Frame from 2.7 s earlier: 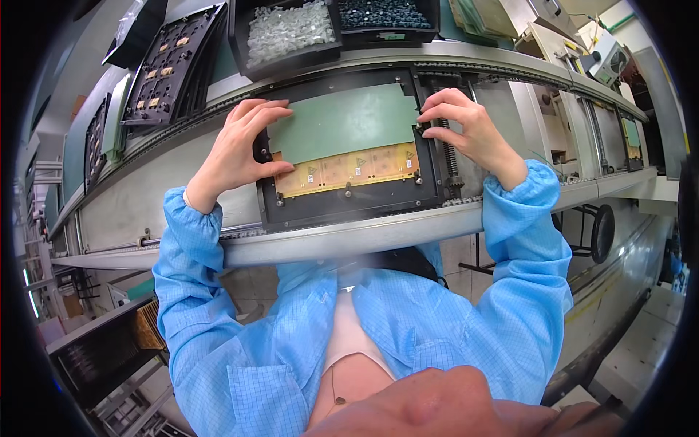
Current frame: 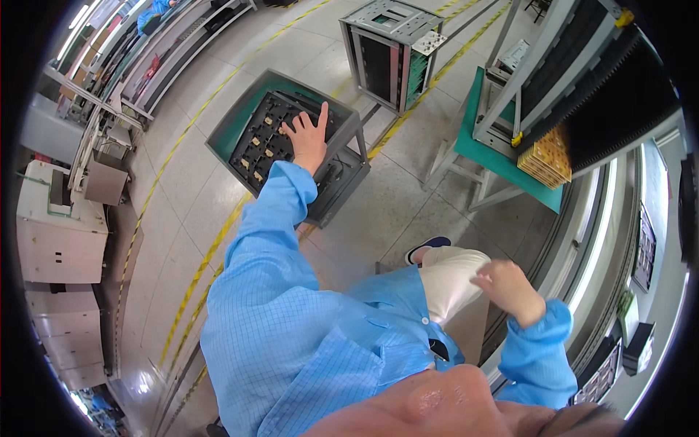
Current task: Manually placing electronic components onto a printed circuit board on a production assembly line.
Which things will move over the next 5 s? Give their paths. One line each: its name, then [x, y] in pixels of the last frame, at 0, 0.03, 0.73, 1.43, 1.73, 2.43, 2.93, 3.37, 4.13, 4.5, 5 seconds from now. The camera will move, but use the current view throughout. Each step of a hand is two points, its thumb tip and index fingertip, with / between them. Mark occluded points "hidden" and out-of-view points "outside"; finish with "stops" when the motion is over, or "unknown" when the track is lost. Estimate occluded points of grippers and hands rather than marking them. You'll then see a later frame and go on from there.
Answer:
stack of black carrier trays: [273, 140] [272, 139] [276, 159] [289, 158] [309, 164] [525, 352] [590, 400] [592, 387] hidden hidden [592, 406]
single black carrier tray: hidden hidden hidden hidden hidden [285, 188] [285, 188] [285, 188] [290, 162] [292, 175] [356, 208]
gray cart with green mat: [284, 142] [283, 142] [267, 152] [267, 152] [267, 152] [267, 152] [267, 152] [267, 152] [267, 152] [267, 152] [277, 163]
left hand: [316, 141]/[323, 104] [315, 141]/[324, 104] [295, 171]/[279, 151] [263, 169]/[245, 163] [267, 149]/[265, 154] [451, 289]/[463, 253] [601, 372]/[600, 361] [597, 365]/[605, 346] [309, 193]/[308, 188] [313, 209]/[304, 203] [281, 249]/[278, 242]
right hand: [474, 285]/[480, 280] [469, 267]/[474, 262] [335, 137]/[348, 132] [325, 137]/[348, 140] [361, 167]/[370, 174] [558, 363]/[546, 347] [591, 430]/[578, 424] [607, 402]/[607, 409] [469, 252]/[471, 235] [350, 200]/[349, 207] [397, 220]/[396, 224]

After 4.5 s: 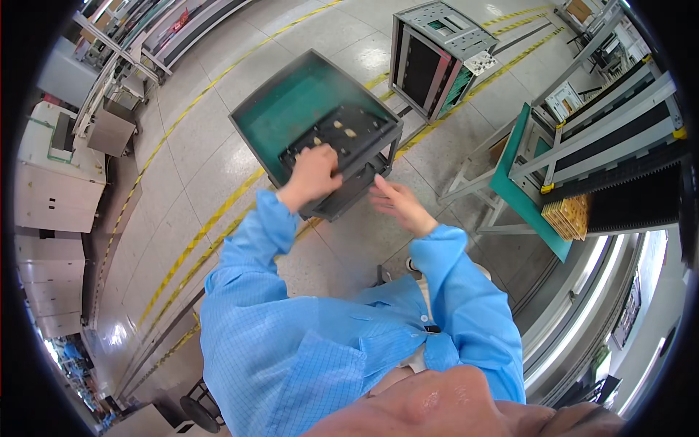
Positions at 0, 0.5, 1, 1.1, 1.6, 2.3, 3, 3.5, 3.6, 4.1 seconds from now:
single black carrier tray: [333, 142] [405, 189] [498, 304] [509, 321] [526, 424] outside outside outside outside [460, 433]
gray cart with green mat: [313, 126] [307, 127] [384, 204] [384, 204] [384, 204] hidden hidden hidden hidden hidden
left hand: [339, 179]/[331, 172] [290, 213]/[288, 206] [364, 235]/[374, 234] [428, 246]/[440, 244] [537, 356]/[549, 354] [504, 397]/[505, 404] [530, 387]/[538, 399] [501, 405]/[503, 402] [499, 402]/[502, 399] [497, 398]/[501, 393]
right hand: [380, 178]/[374, 185] [426, 207]/[422, 211] [505, 328]/[501, 315] [504, 353]/[502, 339] outside outside outside [399, 436]/[403, 433] [400, 436]/[401, 432] [403, 432]/[401, 425]

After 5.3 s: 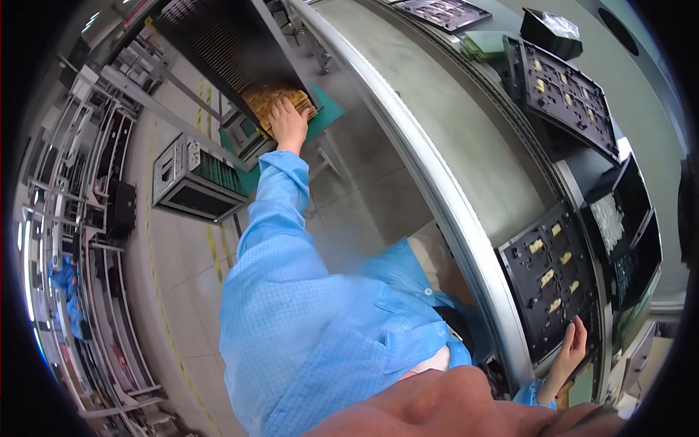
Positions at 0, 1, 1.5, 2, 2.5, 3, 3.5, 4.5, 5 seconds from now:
yellow circuit board panel: [275, 106] [272, 108] [464, 165] [591, 257] [549, 268] [545, 271] stops
left hand: [307, 109]/[284, 96] [278, 129]/[284, 115] [402, 198]/[424, 191] [537, 233]/[562, 234] [525, 178]/[546, 184] [520, 228]/[535, 225] [512, 245]/[528, 237] [497, 237]/[500, 234] [511, 305]/[510, 287]
right hand: [573, 328]/[576, 319] [547, 329]/[554, 321] [550, 298]/[558, 277] [611, 271]/[616, 253] [566, 255]/[567, 242] [556, 264]/[560, 254] [540, 318]/[549, 311] [529, 341]/[532, 333] [570, 305]/[577, 299]

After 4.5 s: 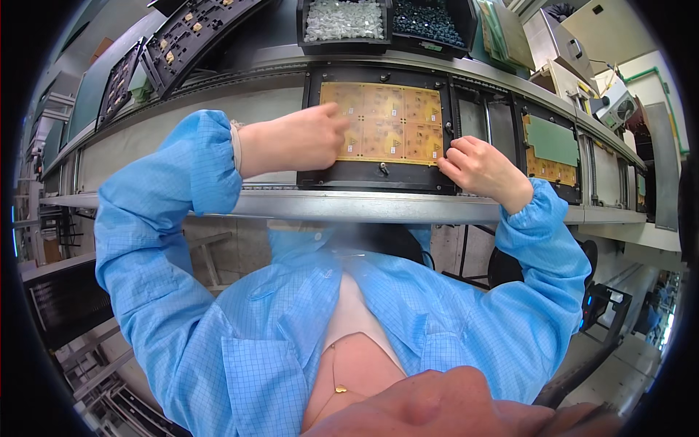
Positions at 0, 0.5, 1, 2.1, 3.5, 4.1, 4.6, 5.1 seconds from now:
left hand: [314, 155]/[313, 149] [398, 171]/[378, 162] [400, 163]/[379, 163] [342, 122]/[325, 119] [326, 91]/[338, 90] [335, 34]/[333, 34] [336, 34]/[332, 33] [346, 27]/[342, 23]
right hand: [456, 168]/[450, 161] [453, 100]/[453, 89] [442, 88]/[452, 88] [404, 80]/[406, 75] [457, 129]/[461, 123] [410, 129]/[417, 118] [423, 34]/[420, 32] [434, 42]/[428, 34]

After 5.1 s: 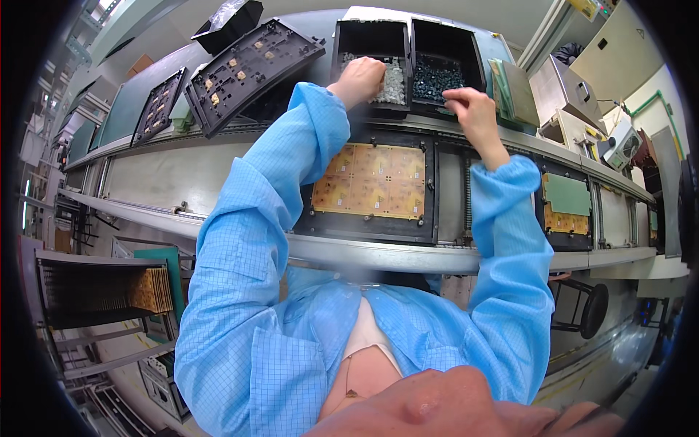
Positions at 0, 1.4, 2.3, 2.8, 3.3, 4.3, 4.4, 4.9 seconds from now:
small dark blue component: [446, 102] [440, 159] [456, 150] [457, 147] [451, 147] [437, 152] stops
left hand: [375, 84]/[371, 80] [423, 151]/[424, 146] [412, 146]/[411, 143] [424, 149]/[423, 147] [382, 90]/[380, 86] [369, 115]/[373, 111] [368, 113]/[373, 110] [368, 121]/[373, 115]
right hand: [452, 101]/[447, 93] [430, 152]/[424, 152] [448, 143]/[444, 141] [456, 144]/[451, 145] [459, 151]/[449, 143] [454, 157]/[455, 152] [454, 157]/[455, 153] [461, 141]/[472, 153]

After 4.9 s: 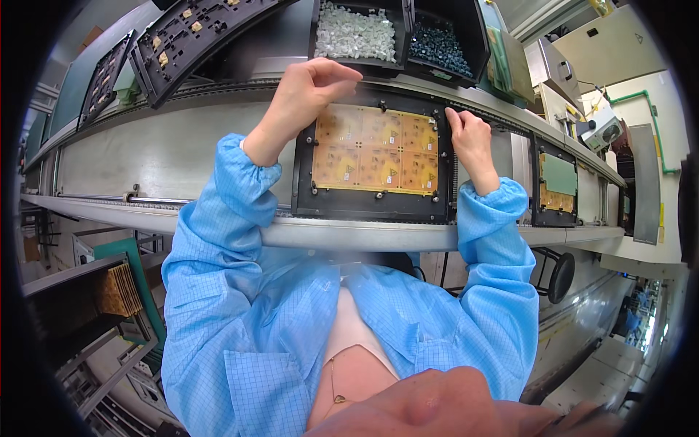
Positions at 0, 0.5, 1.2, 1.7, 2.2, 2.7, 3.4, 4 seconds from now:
small white connector: [359, 80] [386, 124] [417, 143] [423, 147] [428, 151] stops
small dark blue component: hidden [442, 59] [446, 86] [443, 113] [447, 149] [432, 155] stops
small white connector: hidden hidden hidden hidden hidden hidden [358, 43] [378, 87]
left hand: [352, 84]/[357, 77] [376, 126]/[381, 120] [412, 142]/[415, 135] [402, 143]/[404, 138] [348, 45]/[344, 44] [349, 43]/[346, 40] [357, 40]/[355, 37] [372, 90]/[373, 85]
right hand: [448, 108]/[457, 121] [443, 53]/[452, 53] [451, 88]/[449, 81] [448, 119]/[445, 109] [453, 150]/[449, 140] [439, 159]/[442, 142] [440, 156]/[436, 142] [444, 56]/[441, 48]

